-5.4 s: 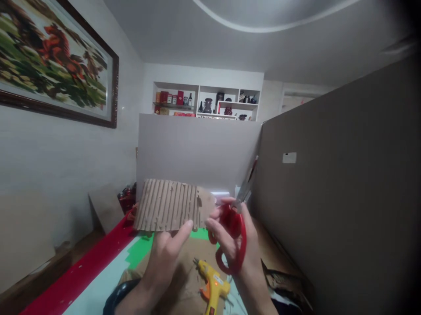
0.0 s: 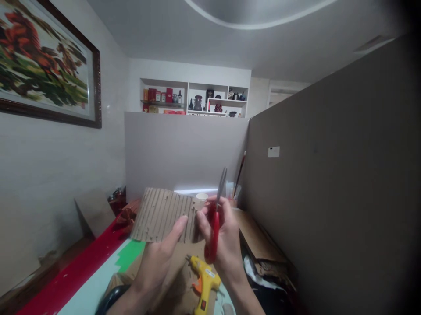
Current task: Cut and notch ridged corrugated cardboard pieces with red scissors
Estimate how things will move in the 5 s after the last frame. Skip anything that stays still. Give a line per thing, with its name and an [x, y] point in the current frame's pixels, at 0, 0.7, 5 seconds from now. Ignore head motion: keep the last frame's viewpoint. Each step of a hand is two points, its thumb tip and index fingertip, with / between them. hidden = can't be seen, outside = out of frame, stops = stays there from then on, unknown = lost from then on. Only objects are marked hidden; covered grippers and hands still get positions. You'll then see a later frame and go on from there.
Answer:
ridged corrugated cardboard piece: [171, 217] [172, 216] [172, 225]

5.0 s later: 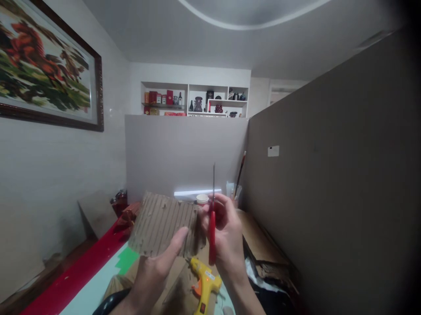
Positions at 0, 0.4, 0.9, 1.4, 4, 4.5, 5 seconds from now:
ridged corrugated cardboard piece: [169, 227] [169, 225] [169, 223] [162, 235] [150, 206] [163, 217] [164, 227]
red-handled scissors: [212, 218] [215, 217] [219, 215] [210, 220] hidden [219, 225] [225, 222]
right hand: [197, 210]/[207, 198] [206, 207]/[214, 199] [202, 207]/[212, 197] [195, 211]/[207, 201] unknown

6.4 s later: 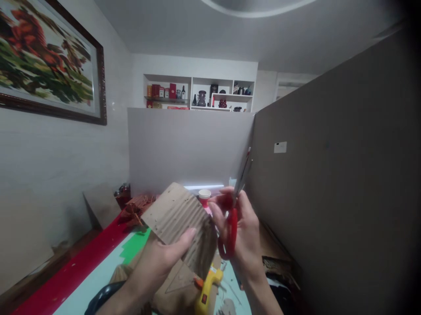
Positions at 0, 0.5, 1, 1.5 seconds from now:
ridged corrugated cardboard piece: [183, 223] [179, 219] [173, 211] [167, 198]
red-handled scissors: [233, 213] [221, 213] [236, 211] [224, 211]
left hand: [196, 223]/[190, 208] [198, 227]/[193, 211] [176, 208]/[173, 196] [162, 194]/[158, 187]
right hand: [213, 203]/[218, 194] [213, 204]/[215, 196] [210, 202]/[219, 198] [201, 200]/[213, 198]

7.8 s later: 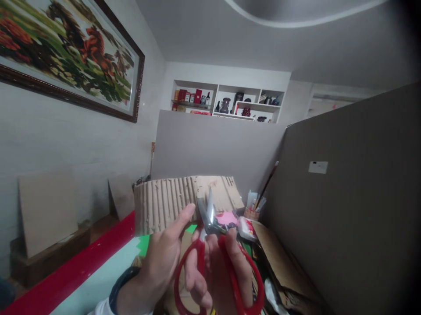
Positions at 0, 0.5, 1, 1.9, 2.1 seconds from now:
ridged corrugated cardboard piece: [184, 201] [188, 211] [192, 220] stops
red-handled scissors: hidden [258, 248] [236, 230] [246, 233] [247, 231]

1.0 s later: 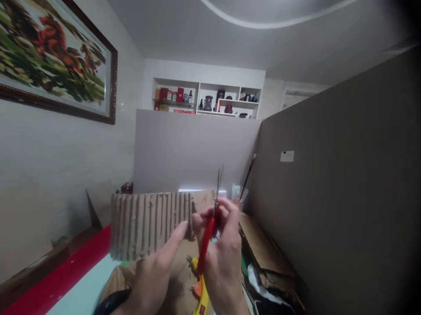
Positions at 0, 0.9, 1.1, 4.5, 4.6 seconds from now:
red-handled scissors: [212, 224] [221, 225] [222, 223] [198, 238] [221, 227]
left hand: [184, 247]/[182, 227] [188, 222]/[188, 212] [187, 221]/[178, 203] unknown
right hand: [197, 215]/[210, 201] [206, 208]/[213, 207] [207, 207]/[213, 207] [220, 210]/[196, 231] [230, 202]/[211, 228]

